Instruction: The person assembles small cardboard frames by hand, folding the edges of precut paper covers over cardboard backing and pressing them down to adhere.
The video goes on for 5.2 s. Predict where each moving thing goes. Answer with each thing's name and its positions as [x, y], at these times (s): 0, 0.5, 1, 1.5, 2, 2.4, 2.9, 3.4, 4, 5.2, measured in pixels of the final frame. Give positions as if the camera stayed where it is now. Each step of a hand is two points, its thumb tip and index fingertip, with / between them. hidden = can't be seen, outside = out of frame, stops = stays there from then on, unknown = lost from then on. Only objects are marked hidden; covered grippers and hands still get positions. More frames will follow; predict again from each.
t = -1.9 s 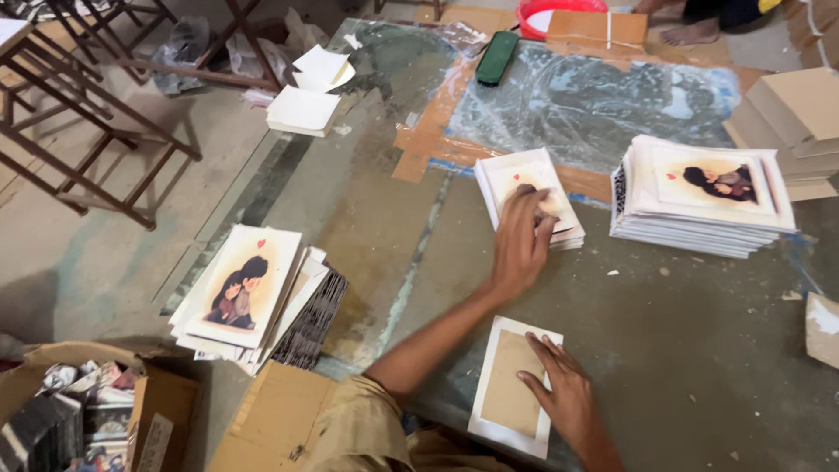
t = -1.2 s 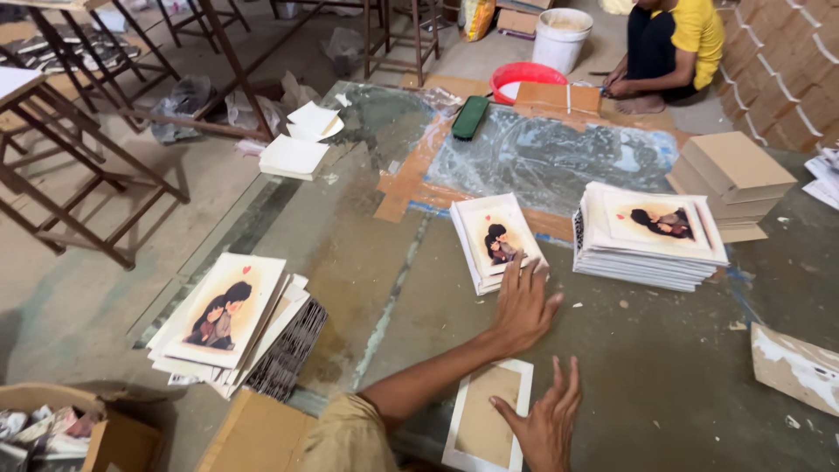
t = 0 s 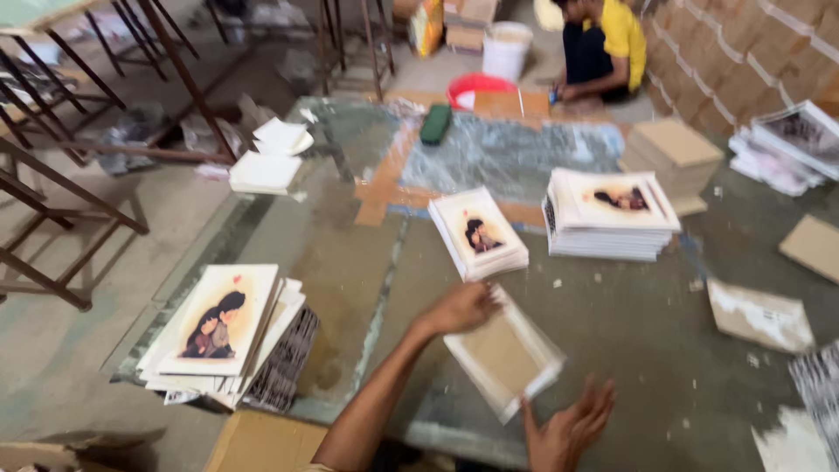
white paper-covered cardboard panel: [503, 351] [499, 346] [500, 353] [498, 351] [507, 382] [491, 391] [492, 391] [490, 380] [488, 389] [484, 391]
left hand: [507, 307]/[491, 305] [474, 364]/[480, 352] [451, 316]/[471, 325] [466, 314]/[473, 322] [471, 337]/[477, 333] [463, 342]/[472, 333] [479, 362]/[486, 341] [455, 240]/[446, 225] [524, 291]/[515, 261] [501, 343]/[480, 346]
right hand: [521, 398]/[594, 379] [550, 321]/[555, 292] [544, 323]/[526, 327] [539, 324]/[529, 323] [529, 331]/[527, 328] [521, 356]/[521, 345] [498, 378]/[508, 332] [494, 381]/[499, 348] [490, 381]/[546, 338] [483, 434]/[548, 390]

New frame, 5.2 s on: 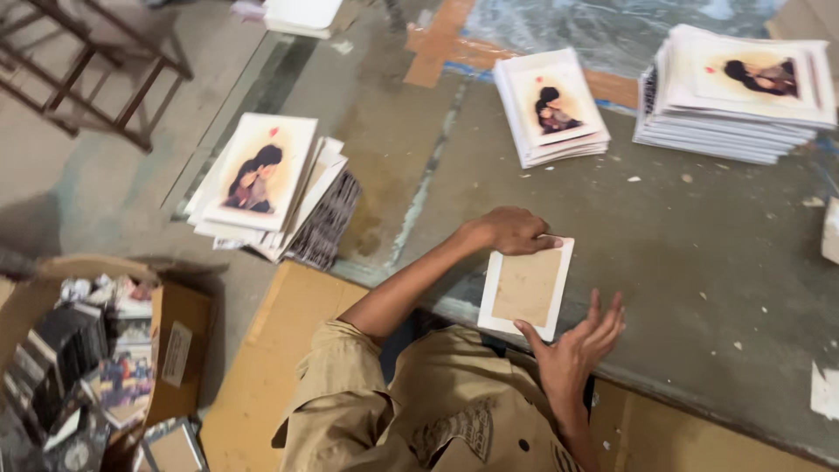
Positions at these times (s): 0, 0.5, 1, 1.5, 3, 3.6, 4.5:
white paper-covered cardboard panel: [526, 286] [17, 148] [276, 193] stops
couple-print cover with cardboard backing: [551, 104] [551, 104] [551, 104] [551, 104] [567, 111] [574, 110] [576, 185]
left hand: [556, 243]/[530, 243] [98, 233]/[29, 212] [171, 224]/[202, 213] [463, 274]/[459, 257] [489, 247]/[473, 203] [468, 215]/[479, 99] [522, 251]/[523, 239]
right hand: [517, 325]/[596, 296] [623, 337]/[665, 227] [423, 471]/[379, 412] [518, 227]/[523, 209] [552, 152]/[569, 134] [624, 131]/[633, 124] [591, 239]/[605, 231]

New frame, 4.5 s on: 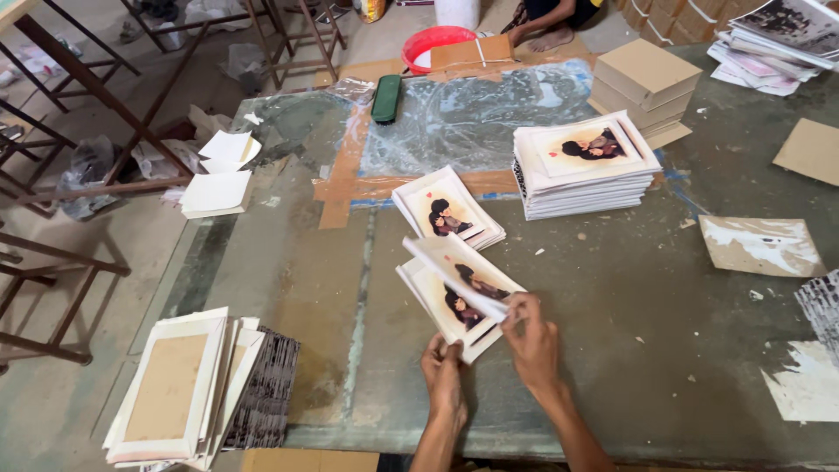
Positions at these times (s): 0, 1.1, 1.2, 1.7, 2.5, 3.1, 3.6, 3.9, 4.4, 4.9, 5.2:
couple-print cover with cardboard backing: [465, 275] [493, 419] [494, 406] [490, 342] [479, 359] [487, 326] [497, 321] [503, 323] [503, 321] [483, 353] [474, 355]
couple-print cover with cardboard backing: hidden [516, 409] [511, 400] hidden hidden [496, 340] [499, 340] [495, 344] [492, 341] [494, 357] [493, 359]
couple-print cover with cardboard backing: [448, 302] [468, 234] stops
left hand: [458, 339]/[456, 327] [488, 394]/[505, 374] [483, 392]/[500, 372] [517, 384]/[522, 336] [525, 385]/[502, 330] [504, 367]/[489, 326] [508, 370]/[492, 329] [501, 365]/[485, 330] [496, 369]/[483, 349] [498, 369]/[489, 360] [496, 366]/[487, 369]
right hand: [507, 312]/[515, 302] [601, 360]/[581, 338] [567, 375]/[559, 344] [531, 351]/[527, 333] [525, 354]/[517, 353] [508, 353]/[497, 353] [510, 352]/[501, 350] [502, 350]/[496, 350] [499, 356]/[497, 353] stops

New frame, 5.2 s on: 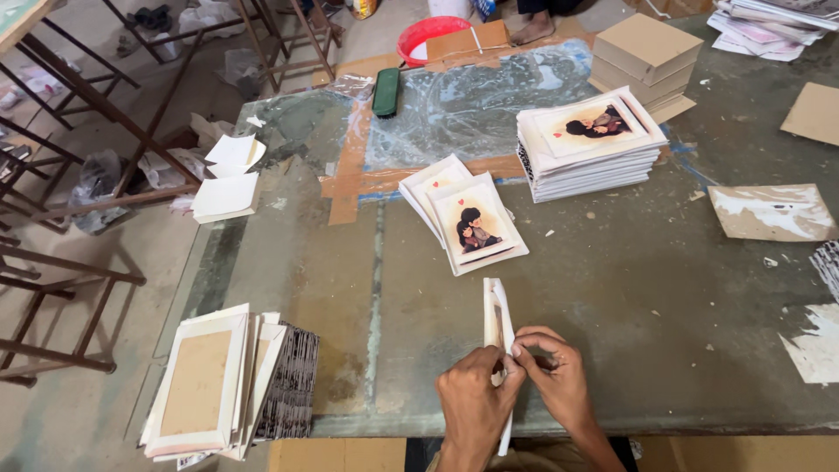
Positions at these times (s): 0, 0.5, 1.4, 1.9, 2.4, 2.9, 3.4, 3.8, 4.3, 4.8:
couple-print cover with cardboard backing: [492, 351] [493, 352] [379, 364] [458, 408] [514, 386] [510, 344] [508, 344] [509, 353] [511, 360] [500, 347]
couple-print cover with cardboard backing: [507, 351] [509, 351] [544, 220] [452, 199] stops
left hand: [511, 357]/[501, 361] [503, 357]/[494, 351] [343, 381]/[355, 376] [454, 364]/[463, 366] [500, 388]/[515, 373] [483, 342]/[494, 304] [490, 332]/[497, 304] [504, 348]/[502, 323] [505, 357]/[504, 338] [528, 333]/[516, 306]
right hand: [516, 348]/[512, 346] [518, 348]/[516, 347] [589, 252]/[578, 234] [496, 389]/[470, 322] [544, 371]/[532, 347] [533, 311]/[519, 299] [517, 331]/[512, 307] [522, 340]/[519, 322] [523, 359]/[528, 318] [539, 334]/[548, 299]

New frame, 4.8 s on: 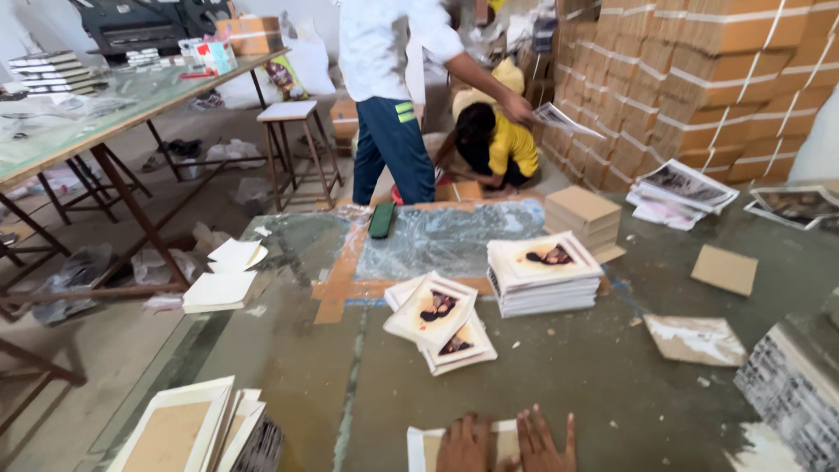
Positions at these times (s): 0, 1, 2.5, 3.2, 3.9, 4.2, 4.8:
couple-print cover with cardboard backing: [469, 451] [465, 454] outside outside outside outside outside
left hand: [497, 436]/[486, 406] [435, 452]/[404, 418] [458, 466]/[471, 433] outside/[481, 452] outside/[460, 439] outside/[404, 448] [453, 457]/outside
right hand: [508, 440]/[517, 402] outside/[517, 417] [516, 450]/[501, 435] outside/[492, 457] outside/[526, 436] outside/[548, 442] outside/[534, 452]

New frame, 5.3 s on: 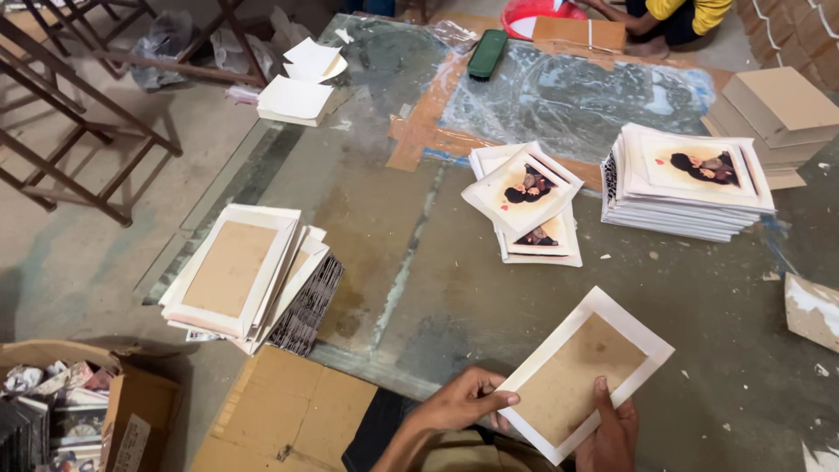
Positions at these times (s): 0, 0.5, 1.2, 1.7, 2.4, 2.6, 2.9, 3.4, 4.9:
couple-print cover with cardboard backing: [581, 375] [547, 382] [592, 363] [612, 359] [562, 383] [598, 373] [608, 358] [524, 376] [515, 381]
left hand: [514, 398]/[518, 410] [543, 352]/[528, 376] [524, 376]/[522, 393] [530, 364]/[528, 367] [562, 324]/[564, 332] [538, 364]/[537, 363] [509, 385]/[516, 367] [504, 311]/[515, 324] [511, 349]/[528, 320]
right hand: [600, 379]/[596, 361] [566, 384]/[560, 368] [606, 367]/[601, 355] [619, 372]/[613, 359] [578, 393]/[569, 378] [605, 383]/[600, 373] [623, 373]/[617, 361] [583, 333]/[562, 328] [543, 357]/[544, 348]

